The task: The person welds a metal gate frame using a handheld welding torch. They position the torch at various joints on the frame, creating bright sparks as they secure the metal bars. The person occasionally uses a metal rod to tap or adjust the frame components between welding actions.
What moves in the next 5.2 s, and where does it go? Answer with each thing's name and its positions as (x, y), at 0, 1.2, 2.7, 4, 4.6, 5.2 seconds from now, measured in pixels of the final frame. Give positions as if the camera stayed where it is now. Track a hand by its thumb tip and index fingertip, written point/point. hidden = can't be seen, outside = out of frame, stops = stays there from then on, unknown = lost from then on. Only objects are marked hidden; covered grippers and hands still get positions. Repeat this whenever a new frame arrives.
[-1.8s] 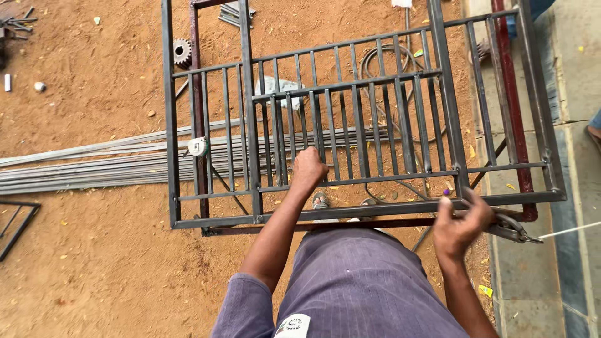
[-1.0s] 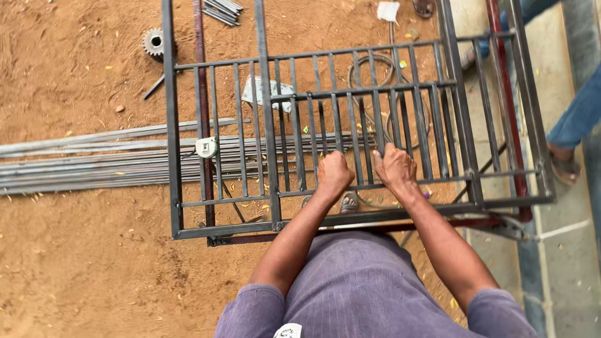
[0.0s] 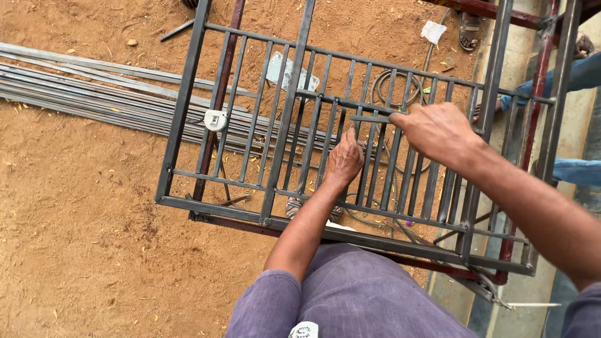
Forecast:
short steel tapping rod: (394, 120) (404, 114) (367, 239) (359, 244) (369, 249) (421, 231)
left hand: (353, 141)/(350, 128) (352, 143)/(348, 125) (363, 155)/(355, 127) (362, 156)/(355, 128) (358, 160)/(357, 146) (348, 186)/(340, 176)
right hand: (411, 124)/(408, 122) (426, 127)/(422, 123) (368, 248)/(368, 231) (359, 252)/(362, 233) (368, 259)/(367, 241) (407, 253)/(425, 231)

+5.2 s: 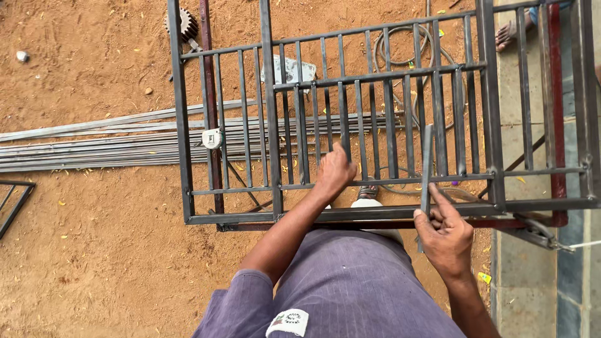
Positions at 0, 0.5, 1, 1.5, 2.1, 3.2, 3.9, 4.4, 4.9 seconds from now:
welding electrode holder: (530, 233) (530, 233) (530, 233) (530, 233) (530, 233) (513, 229) (542, 226) (412, 110) (337, 85)
short steel tapping rod: (425, 186) (418, 149) (427, 120) (423, 119) (431, 122) (428, 105) stops
short square steel gate bar: (345, 132) (333, 131) (334, 126) (333, 128) (337, 129) (331, 129) (330, 130) (331, 123) (328, 117)
left hand: (348, 161)/(338, 154) (335, 99)/(325, 102) (335, 99)/(327, 105) (336, 102)/(328, 106) (340, 112)/(331, 113) (335, 118)/(325, 117) (331, 120)/(324, 120) (334, 121)/(320, 104) (331, 115)/(319, 101)
right hand: (417, 214)/(432, 185) (417, 188)/(426, 161) (427, 138)/(435, 117) (431, 131)/(438, 111) (429, 142)/(447, 123) (502, 215)/(506, 226) (558, 224)/(567, 216) (435, 119)/(434, 107) (340, 131)/(364, 76)

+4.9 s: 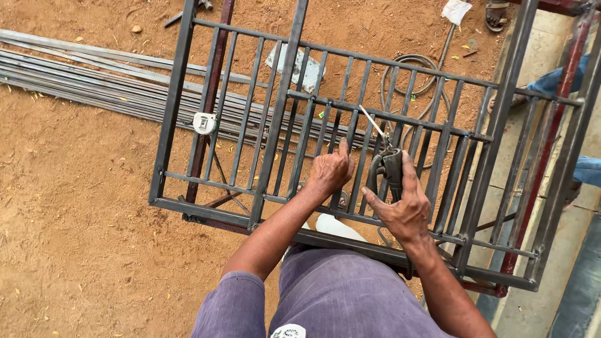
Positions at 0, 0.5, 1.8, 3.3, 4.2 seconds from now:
welding electrode holder: (390, 172) (382, 170) (399, 170) (377, 170) (427, 205)
left hand: (349, 158)/(341, 139) (347, 157)/(341, 139) (350, 158)/(343, 140) (348, 157)/(338, 140) (343, 162)/(340, 158)
right hand: (362, 193)/(406, 152) (361, 193)/(398, 151) (370, 188)/(405, 151) (358, 193)/(391, 152) (389, 213)/(430, 179)

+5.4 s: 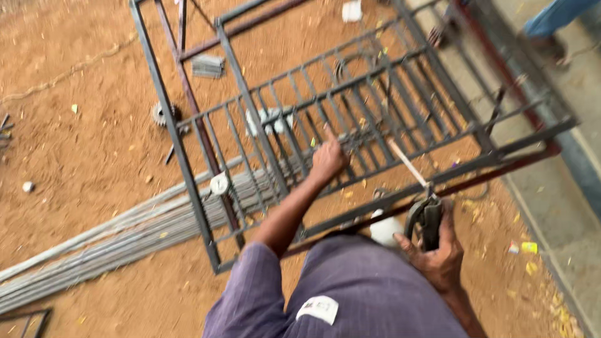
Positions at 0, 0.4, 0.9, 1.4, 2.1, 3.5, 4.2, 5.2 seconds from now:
welding electrode holder: (426, 221) (397, 238) (391, 242) (387, 239) (387, 240) (493, 247) (521, 196) (520, 191)
left hand: (342, 152)/(323, 124) (329, 145)/(336, 147) (334, 151)/(338, 147) (332, 150)/(340, 145) (335, 155)/(340, 150) (333, 157)/(336, 148) (330, 160)/(335, 151) (325, 133)/(321, 141)
right hand: (395, 236)/(443, 199) (377, 263)/(411, 222) (373, 265)/(404, 224) (370, 263)/(399, 220) (370, 263)/(399, 221) (458, 245)/(498, 244) (495, 183)/(529, 193) (497, 175)/(530, 185)

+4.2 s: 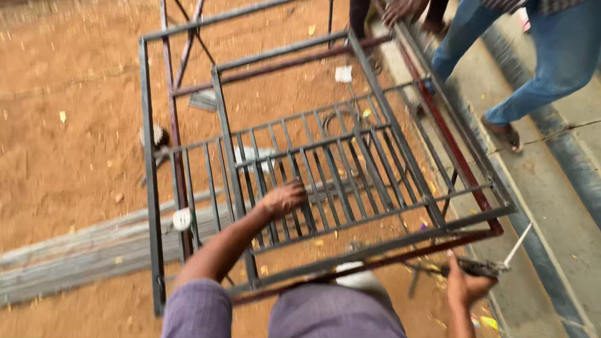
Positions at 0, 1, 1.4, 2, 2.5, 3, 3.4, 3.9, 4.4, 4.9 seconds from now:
welding electrode holder: (475, 269) (475, 264) (474, 263) (475, 264) (462, 267) stops
left hand: (301, 204)/(307, 197) (302, 178)/(297, 185) (303, 179)/(298, 184) (311, 179)/(302, 181) (306, 177)/(303, 180) (310, 179)/(303, 180) (309, 177)/(304, 181) (307, 177)/(303, 180) (304, 182)/(298, 183) (305, 181)/(297, 183)
right hand: (453, 252)/(483, 267) (456, 244)/(486, 259) (453, 245)/(484, 260) (452, 244)/(478, 261) (347, 244)/(354, 242) (310, 231)/(324, 237) (309, 231)/(321, 234) (310, 234)/(321, 236) stops

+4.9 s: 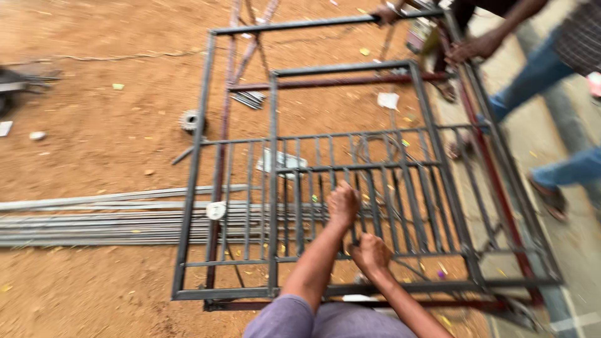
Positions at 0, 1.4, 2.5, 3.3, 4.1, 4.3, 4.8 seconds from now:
welding electrode holder: (515, 313) (515, 313) (556, 317) (404, 171) (388, 174) stops
left hand: (354, 188)/(345, 189) (359, 191)/(351, 194) (357, 188)/(350, 191) (360, 175)/(353, 180) stops
right hand: (352, 245)/(360, 247) (386, 258)/(392, 260) (547, 316)/(551, 308) (398, 190)/(413, 166) (384, 198)/(396, 165) stops

